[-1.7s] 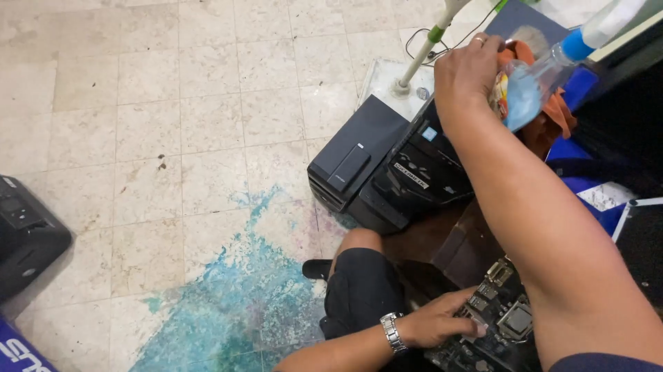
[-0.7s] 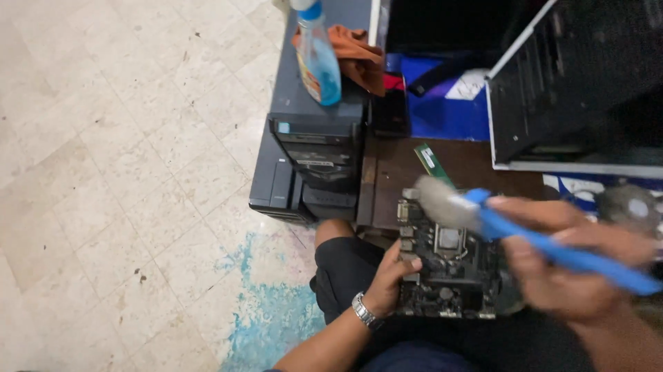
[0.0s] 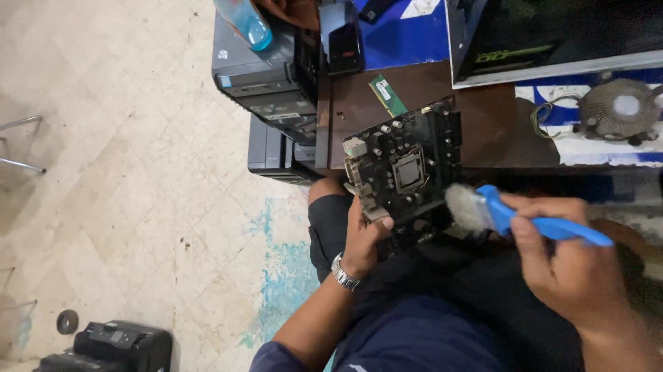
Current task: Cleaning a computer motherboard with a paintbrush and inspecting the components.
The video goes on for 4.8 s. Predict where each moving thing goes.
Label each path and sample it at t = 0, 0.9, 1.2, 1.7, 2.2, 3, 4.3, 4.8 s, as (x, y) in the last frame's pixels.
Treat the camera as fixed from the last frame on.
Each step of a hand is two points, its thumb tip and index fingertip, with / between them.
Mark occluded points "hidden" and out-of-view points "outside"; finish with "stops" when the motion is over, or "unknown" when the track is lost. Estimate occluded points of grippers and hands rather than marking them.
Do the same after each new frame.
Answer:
black computer motherboard: (406, 176) (454, 202) (451, 196) (460, 205) (471, 232) (468, 241) (458, 264) (464, 273)
blue-handled paintbrush: (516, 219) (609, 198) (506, 233) (535, 234) (466, 237) (466, 273) (643, 295) (572, 298)
left hand: (392, 215)/(386, 180) (423, 241)/(422, 209) (421, 231)/(421, 206) (424, 240)/(430, 216) (429, 245)/(436, 215) (445, 285)/(436, 247) (435, 298)/(427, 257) (445, 313)/(432, 256)
right hand: (521, 219)/(532, 203) (583, 220)/(630, 210) (492, 232)/(495, 226) (504, 235)/(502, 223) (463, 255)/(454, 234) (465, 277)/(456, 260) (643, 323)/(622, 269) (582, 314)/(565, 289)

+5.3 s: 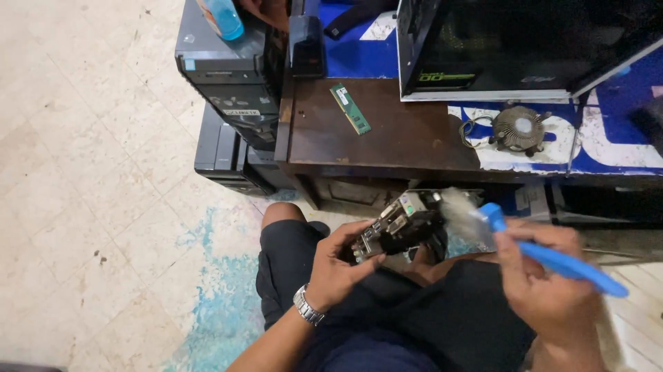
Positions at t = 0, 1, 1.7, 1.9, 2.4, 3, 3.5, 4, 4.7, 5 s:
black computer motherboard: (402, 225) (391, 235) (386, 221) (392, 227) (394, 209) (385, 196) (386, 191) (379, 194) (365, 185) (354, 181)
blue-handled paintbrush: (515, 241) (543, 240) (496, 248) (549, 239) (455, 245) (469, 246) (417, 271) (438, 258) (554, 264) (496, 259)
left hand: (383, 261)/(374, 226) (362, 264)/(347, 235) (359, 263)/(341, 234) (360, 266)/(345, 236) (372, 255)/(352, 227) (363, 250)/(336, 228) (365, 250)/(336, 231) (364, 254)/(332, 236) (336, 243)/(312, 201) (335, 240)/(314, 209)
right hand: (513, 240)/(530, 231) (548, 249)/(566, 233) (496, 244)/(501, 238) (543, 235)/(543, 223) (452, 246)/(452, 243) (469, 249)/(474, 243) (409, 281)/(410, 261) (422, 273)/(418, 261) (561, 298)/(576, 285) (504, 270)/(514, 255)

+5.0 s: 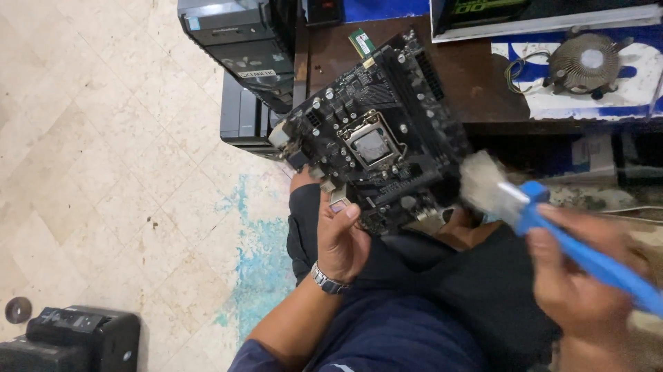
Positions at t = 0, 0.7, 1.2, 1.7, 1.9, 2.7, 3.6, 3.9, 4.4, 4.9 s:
black computer motherboard: (379, 141) (372, 140) (370, 134) (362, 127) (368, 128) (405, 158) (420, 186) (386, 175) (375, 185) (400, 203)
blue-handled paintbrush: (549, 225) (556, 234) (443, 265) (464, 247) (534, 227) (535, 207) (545, 203) (548, 202) (575, 211) (607, 223)
left hand: (359, 207)/(336, 173) (367, 203)/(322, 168) (364, 185)/(329, 157) (373, 188)/(324, 158) (374, 193)/(324, 163) (389, 208)/(359, 169) (381, 216)/(376, 189) (347, 202)/(343, 168) (331, 199)/(339, 180) (351, 210)/(359, 203)
right hand: (558, 239)/(572, 220) (533, 240)/(556, 225) (451, 270)/(455, 255) (454, 241)/(457, 242) (531, 229)/(537, 218) (528, 206)/(530, 192) unknown

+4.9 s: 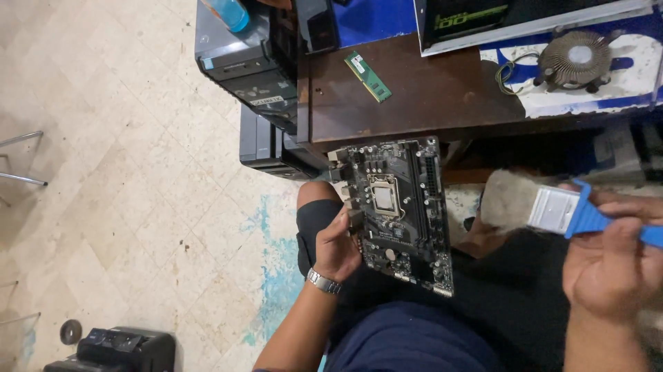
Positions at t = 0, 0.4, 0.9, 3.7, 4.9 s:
black computer motherboard: (395, 209) (383, 182) (443, 197) (437, 261) (427, 223)
blue-handled paintbrush: (585, 212) (577, 205) (470, 239) (473, 163) (450, 218)
left hand: (348, 218)/(356, 211) (346, 209)/(341, 176) (405, 236)/(396, 198) (396, 218)/(403, 221) (416, 231)/(425, 209)
right hand: (610, 222)/(600, 215) (589, 208)/(578, 200) (451, 246)/(451, 227) (470, 175)/(478, 149) (446, 228)/(443, 208)

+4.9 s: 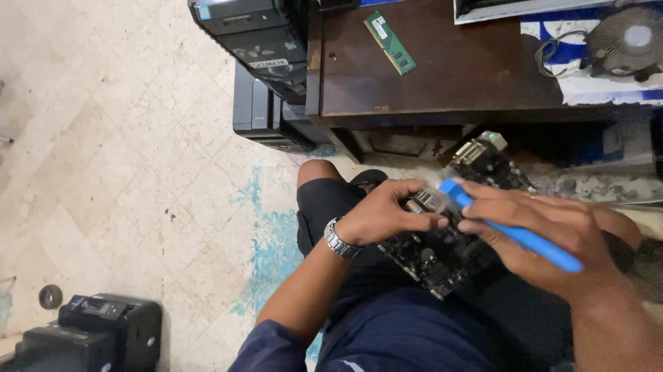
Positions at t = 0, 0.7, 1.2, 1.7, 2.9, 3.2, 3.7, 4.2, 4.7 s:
black computer motherboard: (458, 219) (469, 209) (446, 150) (416, 146) (448, 169) (457, 187) (479, 218) (472, 216) (464, 224)
blue-handled paintbrush: (489, 217) (504, 236) (546, 228) (588, 220) (555, 186) (610, 220) (584, 194) (640, 195) (578, 225)
left hand: (445, 227)/(456, 203) (447, 236)/(455, 203) (402, 193)/(391, 164) (407, 202)/(398, 175) (447, 233)/(443, 201) (440, 241)/(429, 229) (449, 246)/(412, 240) (447, 242)/(432, 231) (435, 237)/(427, 226)
right hand: (481, 227)/(483, 206) (496, 257)/(490, 238) unknown

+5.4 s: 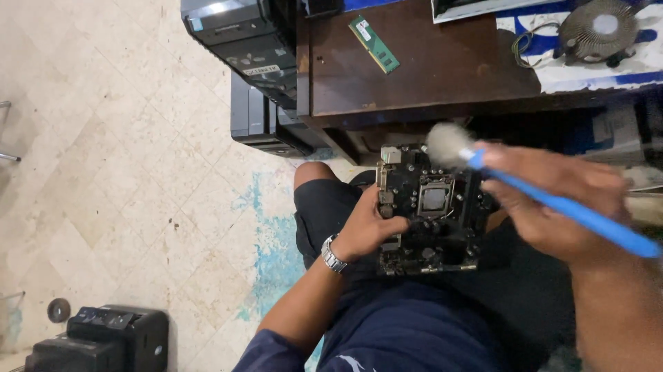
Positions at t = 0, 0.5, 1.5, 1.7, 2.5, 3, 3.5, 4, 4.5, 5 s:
black computer motherboard: (435, 209) (427, 204) (397, 191) (392, 183) (405, 156) (413, 137) (390, 124) (384, 129) (374, 131) (399, 160)
blue-handled paintbrush: (518, 184) (545, 151) (542, 182) (580, 152) (512, 194) (481, 225) (509, 216) (561, 168) (519, 187) (544, 177)
left hand: (406, 222)/(409, 199) (400, 218)/(399, 204) (361, 205)/(348, 204) (355, 200)/(347, 198) (392, 199)/(383, 186) (397, 184)/(390, 181) (374, 172)/(364, 164) (358, 176)/(349, 169) (347, 177)/(330, 156) (353, 175)/(344, 181)
right hand: (487, 181)/(490, 150) (515, 162)/(514, 119) (537, 190)/(532, 146) (565, 174)/(580, 134) (488, 199)/(488, 170) (465, 226)/(459, 198) (486, 214)/(495, 183) (531, 173)/(552, 141) (506, 186)/(509, 158) (528, 170)/(505, 168)

